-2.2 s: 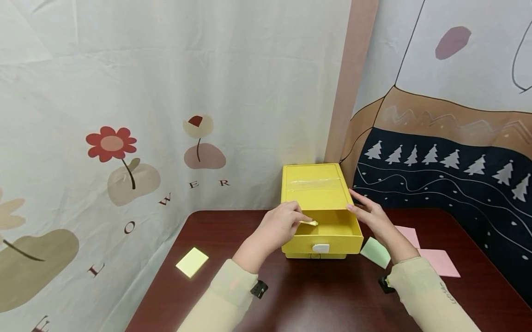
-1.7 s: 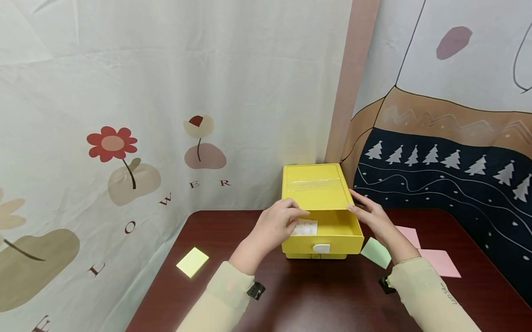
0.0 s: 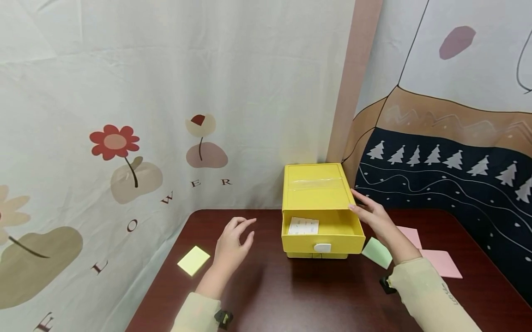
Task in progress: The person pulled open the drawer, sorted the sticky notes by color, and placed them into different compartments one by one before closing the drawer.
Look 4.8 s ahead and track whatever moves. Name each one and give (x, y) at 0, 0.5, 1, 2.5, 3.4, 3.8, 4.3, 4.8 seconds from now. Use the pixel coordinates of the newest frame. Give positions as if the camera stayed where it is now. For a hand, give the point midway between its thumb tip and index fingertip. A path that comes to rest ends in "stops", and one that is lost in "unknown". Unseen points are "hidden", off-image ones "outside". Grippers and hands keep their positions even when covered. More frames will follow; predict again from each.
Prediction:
yellow sticky note pad: (194, 261) (194, 261) (194, 261) (199, 256) (197, 257) (198, 257) (201, 254) (205, 254)
left hand: (248, 227) (232, 232) (220, 239) (189, 253) (185, 260) (188, 259) (192, 256) (192, 249)

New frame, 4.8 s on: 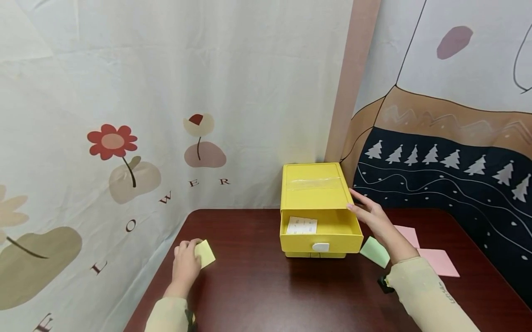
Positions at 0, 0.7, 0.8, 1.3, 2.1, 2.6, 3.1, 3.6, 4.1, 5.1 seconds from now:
yellow sticky note pad: (204, 254) (210, 249) (211, 248) (218, 241) (226, 233) (231, 227) (237, 223) (245, 220) (255, 217) (279, 216)
left hand: (191, 249) (199, 248) (201, 247) (207, 243) (213, 237) (218, 233) (226, 230) (233, 226) (241, 222) (267, 223)

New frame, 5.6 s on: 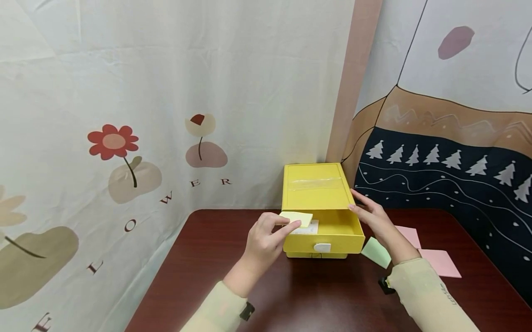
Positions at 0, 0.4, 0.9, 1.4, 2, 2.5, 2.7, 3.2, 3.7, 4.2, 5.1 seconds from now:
yellow sticky note pad: (296, 219) (305, 221) (311, 222) (317, 220) (320, 218) (322, 219) (321, 219) (319, 221) (314, 226) (313, 225) (310, 222)
left hand: (285, 224) (291, 223) (300, 220) (306, 218) (310, 216) (311, 217) (311, 217) (307, 221) (303, 223) (302, 219) (300, 235)

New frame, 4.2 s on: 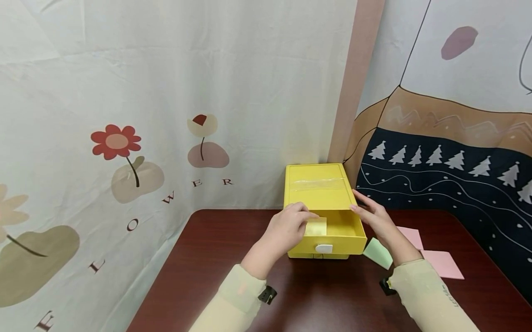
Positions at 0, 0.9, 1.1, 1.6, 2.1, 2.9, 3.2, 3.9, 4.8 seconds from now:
yellow drawer with white handle: (324, 240) (324, 240) (324, 240) (324, 240) (324, 239) (324, 235) (324, 233) (323, 228) (322, 223)
left hand: (304, 219) (302, 235) (298, 238) (294, 240) (293, 239) (294, 234) (294, 232) (294, 227) (293, 220)

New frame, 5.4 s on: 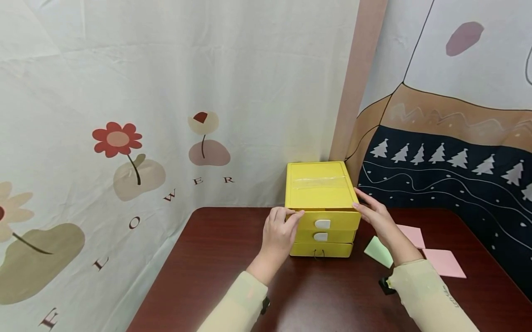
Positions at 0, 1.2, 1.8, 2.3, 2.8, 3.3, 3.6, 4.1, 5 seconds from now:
left hand: (295, 215) (293, 212) (289, 206) (285, 203) (283, 195) stops
right hand: (348, 194) (348, 194) (347, 194) (347, 194) (351, 196) (347, 219) (338, 235) (322, 245) (313, 237)

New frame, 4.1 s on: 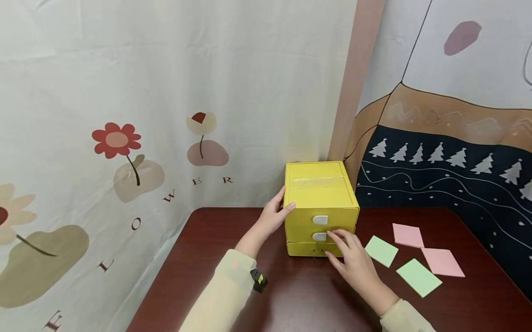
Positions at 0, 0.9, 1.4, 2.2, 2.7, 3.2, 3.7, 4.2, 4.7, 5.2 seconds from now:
yellow drawer with white handle: (320, 235) (318, 236) (318, 236) (319, 238) (319, 241) (320, 243) (320, 245) (321, 247) (321, 249) (322, 252)
right hand: (321, 244) (312, 237) (312, 236) (313, 243) (314, 248) (316, 252) (316, 254) (316, 256) (316, 260) (317, 265)

